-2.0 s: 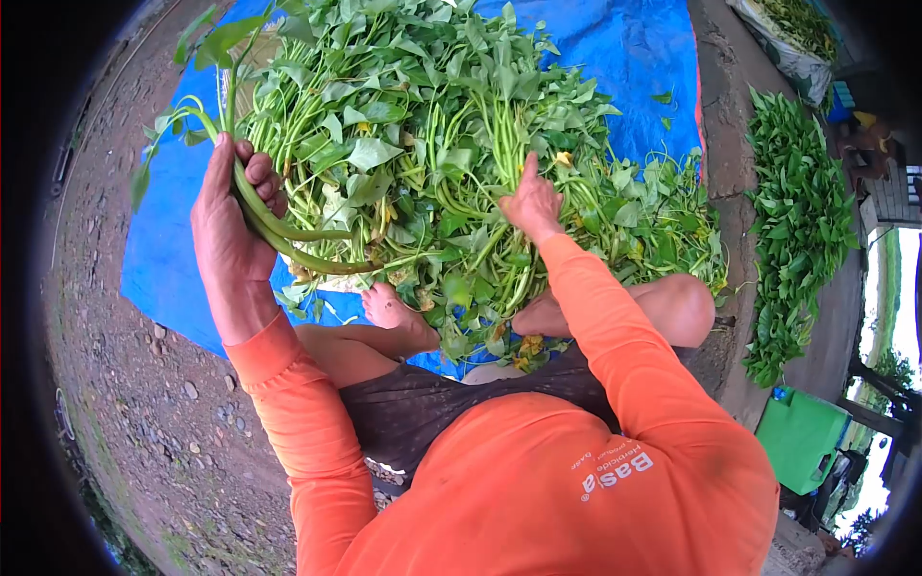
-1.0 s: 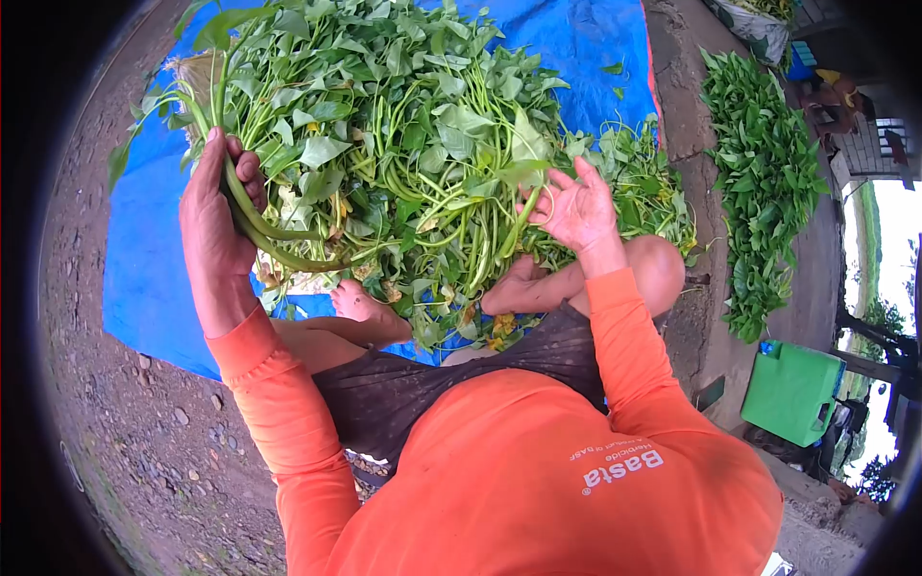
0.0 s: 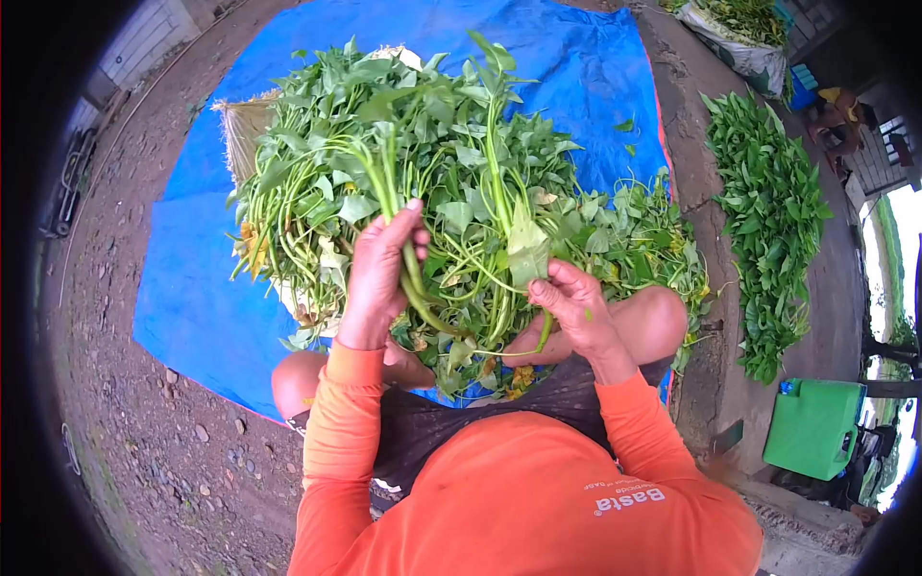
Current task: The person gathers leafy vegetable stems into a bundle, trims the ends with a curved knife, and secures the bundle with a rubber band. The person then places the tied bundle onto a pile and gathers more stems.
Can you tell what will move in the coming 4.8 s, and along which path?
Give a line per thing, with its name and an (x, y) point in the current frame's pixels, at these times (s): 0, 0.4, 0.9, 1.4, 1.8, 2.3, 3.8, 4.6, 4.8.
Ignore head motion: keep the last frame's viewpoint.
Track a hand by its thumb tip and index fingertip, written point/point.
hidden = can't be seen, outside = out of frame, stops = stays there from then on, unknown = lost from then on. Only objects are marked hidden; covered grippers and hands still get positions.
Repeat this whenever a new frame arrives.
bundle of leafy green stems: (393, 213) (412, 215) (429, 215) (422, 216) (452, 229) (380, 212) (340, 209) (365, 207) (351, 213)
thick leafy green stem: (507, 230) (444, 234) (468, 202) (503, 201) (476, 206) (404, 234) (376, 225) (406, 231) (388, 239)
yellowish leaf with stalk: hidden hidden hidden hidden hidden hidden (489, 395) (497, 351) (629, 270)
left hand: (411, 201)/(416, 220) (440, 216)/(441, 216) (449, 221)/(457, 229) (442, 222)/(447, 237) (474, 240)/(475, 250) (386, 192)/(395, 208) (339, 191)/(353, 204) (355, 189)/(370, 203) (346, 186)/(359, 204)
right hand: (534, 288)/(525, 277) (514, 280)/(509, 268) (476, 191)/(485, 183) (498, 204)/(509, 181) (476, 195)/(482, 178) (484, 307)/(484, 297) (448, 303)/(447, 307) (502, 238)/(498, 251) (636, 184)/(627, 192)

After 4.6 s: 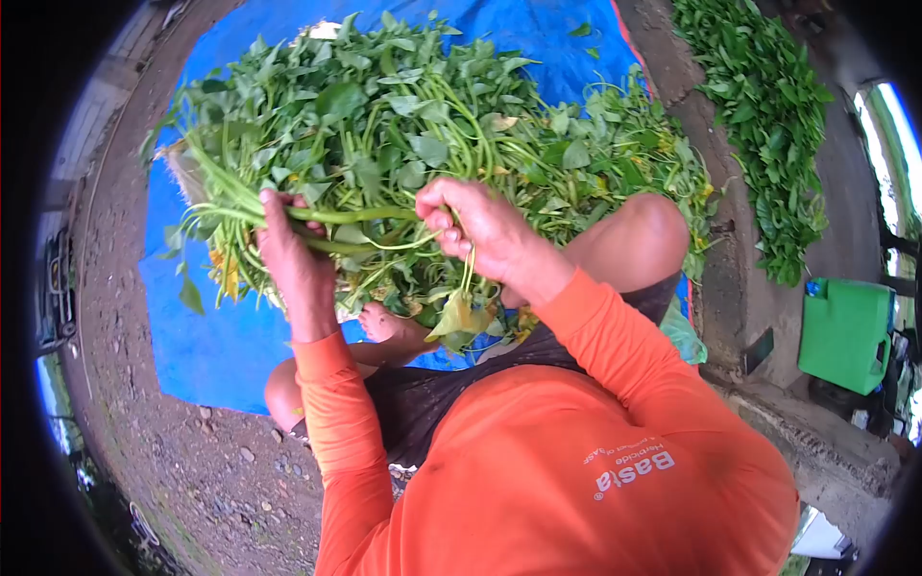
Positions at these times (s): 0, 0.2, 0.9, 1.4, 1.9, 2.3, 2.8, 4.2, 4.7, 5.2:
bundle of leafy green stems: (274, 210) (268, 219) (289, 208) (287, 204) (322, 207) (313, 208) (357, 200) (261, 226) (283, 221) (301, 209)
curved leafy green stem: hidden hidden (485, 128) (527, 73) (450, 116) (459, 92) (366, 160) hidden hidden hidden
straight leafy green stem: hidden hidden hidden hidden hidden hidden hidden hidden (480, 147) (448, 113)
yellowish leaf with stalk: (458, 317) (600, 185) hidden hidden hidden hidden hidden hidden hidden hidden
left hand: (263, 194)/(286, 200) (253, 196)/(275, 205) (300, 186)/(313, 199) (299, 180)/(314, 193) (342, 186)/(350, 198) (333, 188)/(343, 197) (389, 197)/(387, 189) (264, 197)/(267, 205) (298, 195)/(300, 197) (332, 193)/(323, 188)
right hand: (430, 188)/(431, 203) (582, 81)/(576, 93) (483, 119)/(482, 111) (506, 71)/(512, 28) (456, 115)/(440, 110) (446, 102)/(465, 98) (355, 164)/(368, 158) (559, 133)/(565, 118) (467, 158)/(479, 157) (448, 128)/(443, 111)

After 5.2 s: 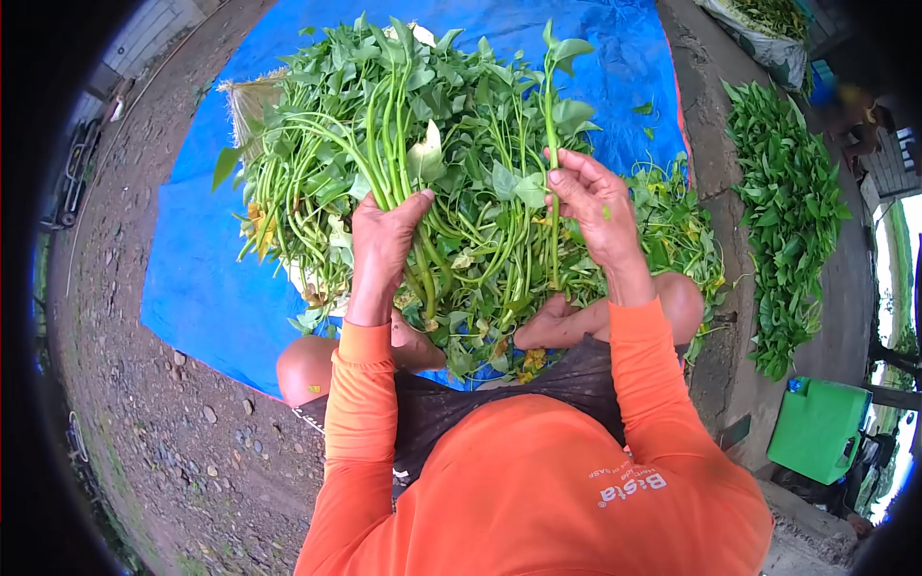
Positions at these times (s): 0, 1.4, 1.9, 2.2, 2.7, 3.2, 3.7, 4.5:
bundle of leafy green stems: (392, 196) (399, 202) (442, 208) (467, 214) (525, 259) (475, 197) (389, 202) (378, 203)
straight leafy green stem: (553, 161) (714, 205) (616, 171) (492, 177) hidden hidden hidden hidden
left hand: (428, 193)/(417, 185) (422, 179)/(418, 191) (469, 200)/(465, 205) (487, 212)/(491, 209) (524, 309)/(521, 294) (494, 229)/(463, 196) (415, 200)/(412, 216) (394, 192)/(390, 214)
right hand: (552, 174)/(546, 158) (724, 193)/(711, 186) (604, 204)/(611, 182) (499, 265)/(499, 242) (549, 244)/(522, 230) (494, 178)/(491, 177) (451, 228)/(452, 207) (577, 202)/(572, 201)

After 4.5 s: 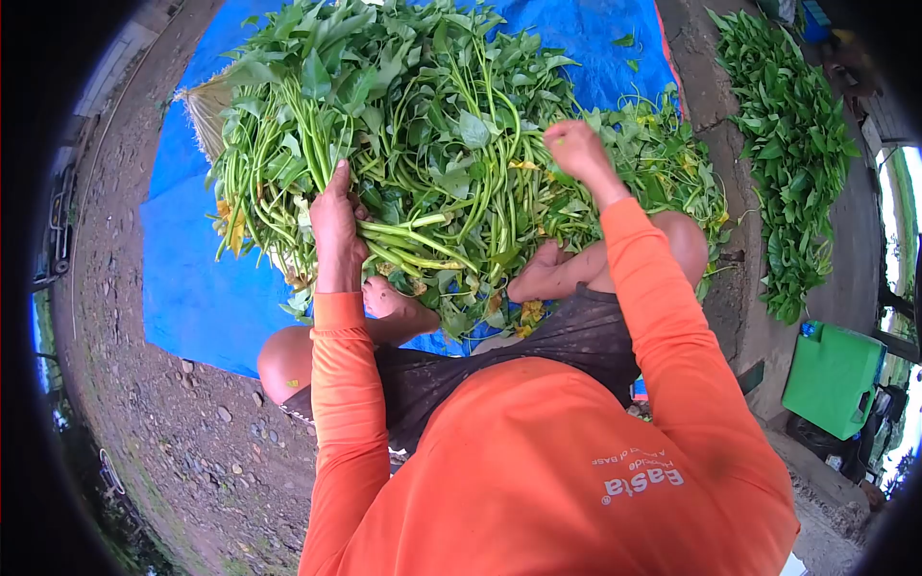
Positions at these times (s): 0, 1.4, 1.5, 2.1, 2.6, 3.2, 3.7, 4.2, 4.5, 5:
bundle of leafy green stems: (329, 176) (339, 180) (336, 181) (383, 186) (347, 190) (378, 196) (342, 196) (340, 190) (345, 187) (358, 186)
curved leafy green stem: hidden hidden hidden hidden hidden hidden hidden (520, 135) (568, 112) (543, 99)
left hand: (344, 161)/(343, 185) (367, 179)/(365, 193) (365, 180)/(363, 193) (411, 180)/(415, 197) (367, 175)/(373, 184) (402, 191)/(404, 199) (365, 187)/(368, 199) (363, 180)/(366, 191) (373, 180)/(375, 191) (383, 182)/(385, 193)
right hand: (553, 141)/(548, 141) (493, 183)/(500, 155) (504, 173)/(508, 147) (437, 254)/(428, 228) (550, 186)/(553, 182) (446, 250)/(445, 233) (442, 213)/(438, 204) (512, 146)/(522, 142) (563, 117)/(574, 118) (573, 122)/(559, 122)

